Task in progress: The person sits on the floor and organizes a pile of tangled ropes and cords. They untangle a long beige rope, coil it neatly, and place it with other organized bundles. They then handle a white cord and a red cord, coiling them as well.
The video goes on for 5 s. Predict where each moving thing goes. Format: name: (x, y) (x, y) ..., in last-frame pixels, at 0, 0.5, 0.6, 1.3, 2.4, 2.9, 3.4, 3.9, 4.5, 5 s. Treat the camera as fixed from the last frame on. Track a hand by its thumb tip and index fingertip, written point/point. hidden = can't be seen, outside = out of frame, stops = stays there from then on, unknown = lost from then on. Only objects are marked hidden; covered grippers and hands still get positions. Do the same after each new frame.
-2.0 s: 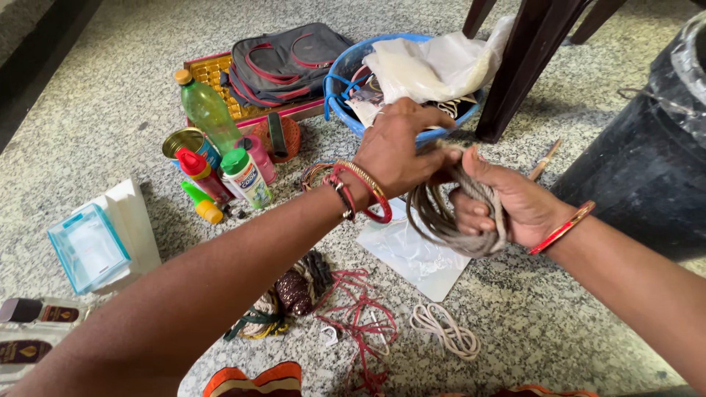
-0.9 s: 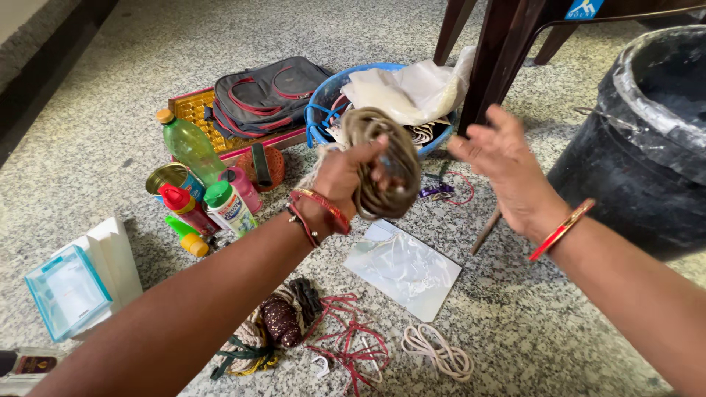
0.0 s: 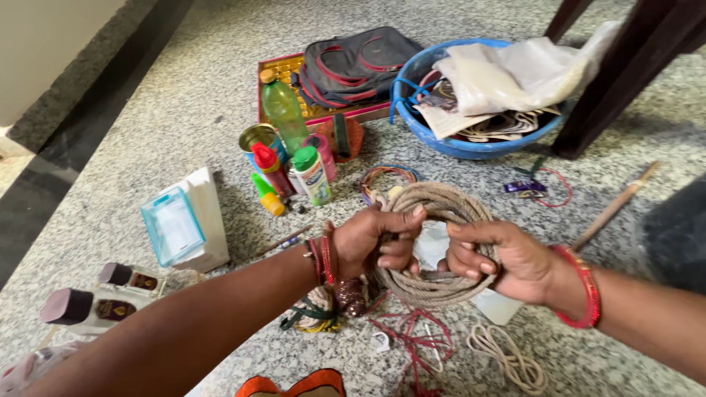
thick beige rope coil: (436, 243) (391, 235) (386, 220) (301, 217) (323, 236) (351, 256) (352, 254) (333, 256) stops
maroon speckled cord bundle: (351, 296) (351, 296) (351, 296) (351, 296) (402, 256) (402, 238) (368, 251) (367, 260) stops
left hand: (423, 206)/(397, 236) (372, 213)/(373, 229) (367, 192)/(365, 210) (332, 249)/(300, 231) (346, 245)/(343, 243) (364, 290)/(367, 272) (334, 290)/(333, 280) (303, 301)/(282, 286) (251, 369)/(232, 390) (205, 275)/(195, 281)
right hand: (455, 231)/(485, 262) (416, 225)/(407, 232) (402, 202)/(399, 216) (372, 230)/(373, 226) (403, 273)/(422, 259) (410, 256)/(426, 239) (364, 266)/(382, 244) (374, 264)/(398, 244) (387, 257)/(410, 242) (384, 258)/(404, 246)

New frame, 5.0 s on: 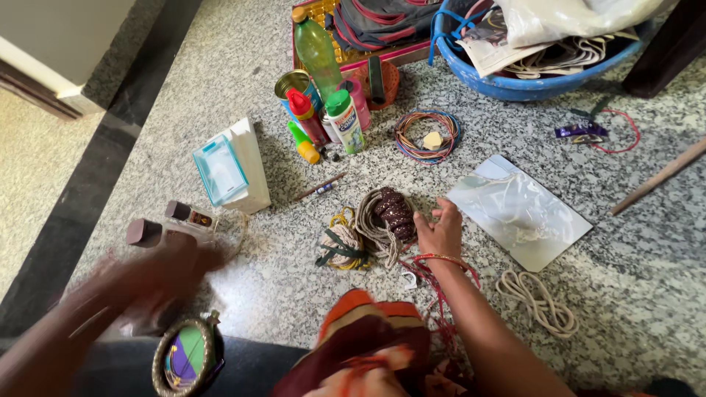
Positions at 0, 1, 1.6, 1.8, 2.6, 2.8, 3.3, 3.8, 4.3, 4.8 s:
thick beige rope coil: (378, 223) (378, 223) (378, 223) (378, 223) (378, 223) (378, 223) (378, 223) (378, 223) (389, 218) (398, 213)
tangled red cord: (439, 292) (439, 259) (440, 267) (440, 275) (456, 245) (469, 260) (443, 225) (427, 204) (447, 237) (447, 237)
left hand: (244, 220)/(236, 225) (411, 225)/(395, 189) (414, 225)/(395, 190) (413, 224)/(393, 190) (430, 291)/(410, 263) (443, 294)/(424, 257) (476, 299)/(462, 257) (456, 294)/(448, 265) (404, 196)/(392, 180) (407, 217)/(402, 196)
right hand: (417, 213)/(439, 202) (411, 296)/(424, 278) (425, 312)/(436, 298) (396, 359)/(399, 333) (478, 284)/(478, 281) (504, 258)/(508, 249) (452, 236)/(457, 219) (418, 222)/(420, 208) (404, 246)/(417, 245) (408, 253)/(408, 255)

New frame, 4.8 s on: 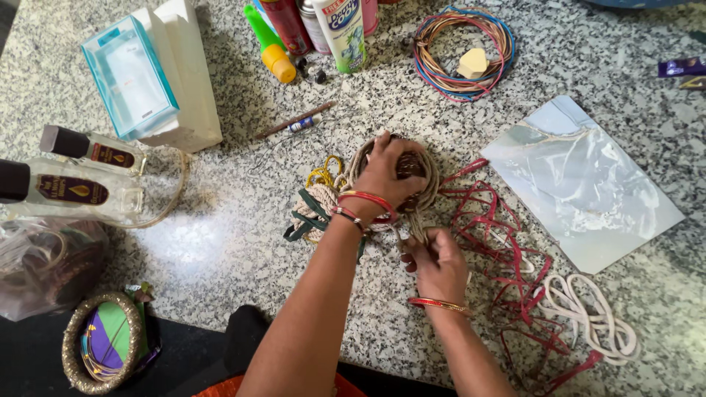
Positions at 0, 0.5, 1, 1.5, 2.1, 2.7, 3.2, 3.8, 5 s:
thick beige rope coil: (408, 182) (413, 183) (400, 173) (376, 171) (353, 177) (389, 193) stops
maroon speckled cord bundle: (408, 176) (388, 182) (400, 178) (407, 158) (401, 171) (396, 185) stops
white plastic cable clip: (452, 278) (452, 278) (452, 278) (452, 278) (452, 278) (452, 278) (491, 280) outside outside
thin white hooked piece: (511, 250) (511, 250) hidden hidden hidden hidden hidden hidden (532, 251)
left hand: (420, 187)/(417, 152) (393, 185)/(399, 153) (405, 194)/(404, 159) (416, 203)/(428, 178) (420, 190)/(409, 164) (446, 232)/(455, 206) (464, 243)/(462, 209) (461, 244)/(452, 204) (457, 241)/(453, 204)
right hand: (414, 239)/(415, 242) (452, 214)/(455, 208) (425, 159)/(437, 152) (410, 133)/(415, 139) (363, 160)/(368, 143) (472, 278)/(472, 263) (492, 298)/(499, 286) outside (515, 267)/(530, 272)

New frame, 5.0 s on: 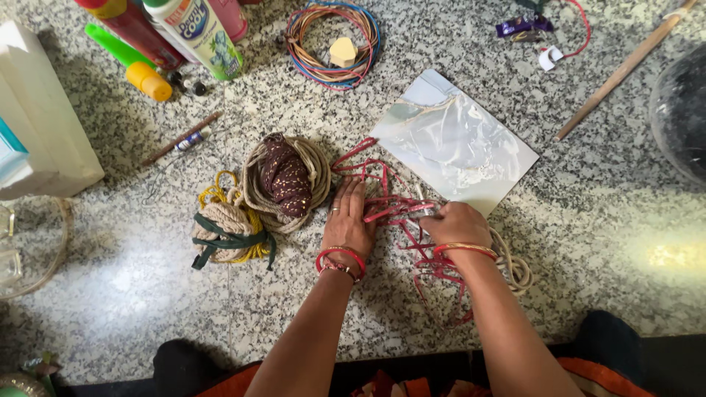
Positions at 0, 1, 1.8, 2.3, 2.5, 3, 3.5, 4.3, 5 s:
white cord: (513, 267) (513, 267) (513, 267) (487, 250) (481, 244) (509, 201) (445, 176) (532, 184) (530, 188)
thin white hooked piece: (425, 204) (559, 56) (545, 71) stops
left hand: (371, 213)/(359, 180) (364, 211)/(355, 181) (367, 210)/(358, 186) (368, 210)/(363, 192) stops
right hand: (424, 223)/(437, 224) (553, 85)/(561, 82) (491, 189)/(491, 184) (479, 269)/(504, 245) (471, 267)/(504, 243) (509, 208)/(507, 204) (480, 167)/(476, 156) (514, 180)/(536, 163) (435, 180)/(446, 188)

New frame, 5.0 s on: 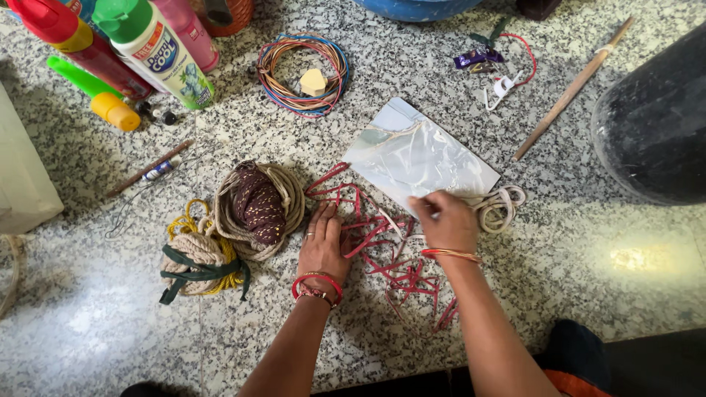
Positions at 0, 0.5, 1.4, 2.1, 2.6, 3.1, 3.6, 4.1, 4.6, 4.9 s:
white cord: (491, 207) (499, 207) (492, 201) (484, 197) (481, 196) (440, 171) (443, 169) (442, 190) (378, 97) (272, 131)
left hand: (347, 238)/(338, 218) (342, 237)/(337, 216) (336, 239)/(329, 214) (485, 213)/(469, 178) (367, 199)/(367, 208) (211, 128)/(207, 177) (325, 99)/(302, 77) (427, 50)/(458, 63) (241, 96)/(263, 158) (166, 61)/(243, 110)
right hand: (406, 202)/(417, 210) (442, 201)/(442, 189) (521, 176)/(519, 179) (485, 187)/(484, 184) (574, 149)/(571, 154) (593, 177)/(595, 178) (499, 88)/(491, 88) outside (523, 19)/(506, 32) (436, 127)/(429, 142)

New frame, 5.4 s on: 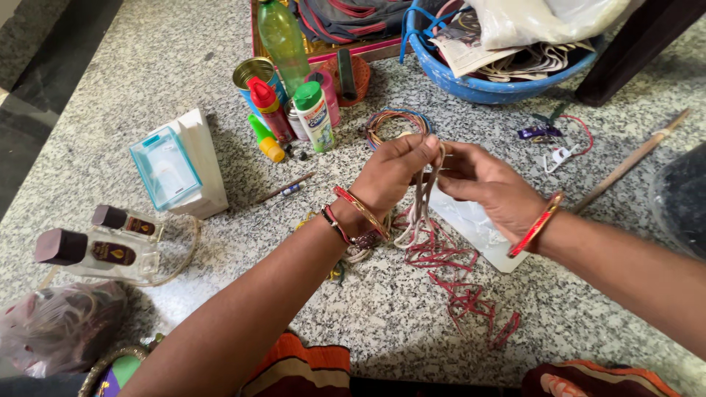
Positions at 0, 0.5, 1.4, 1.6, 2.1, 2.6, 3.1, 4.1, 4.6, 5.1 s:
white cord: (422, 193) (453, 151) (412, 156) (415, 156) (437, 172) (413, 172) (369, 194) (356, 213) (368, 212) (367, 215)
left hand: (432, 140)/(441, 159) (430, 134)/(442, 150) (366, 116)/(382, 127) (362, 153)/(374, 162) (415, 197)/(415, 204) (427, 190)/(424, 169) (360, 204)/(360, 213) (343, 222)/(326, 190) (367, 251)/(364, 207) (369, 250)/(361, 205)
right hand: (443, 182)/(436, 148) (466, 171)/(452, 176) (434, 178)/(424, 180) (449, 158)/(442, 158) (454, 143)/(434, 150) (426, 153)/(407, 155) (377, 190)/(378, 199) (378, 212)/(378, 184) (385, 213)/(385, 211) (391, 229)/(373, 204)

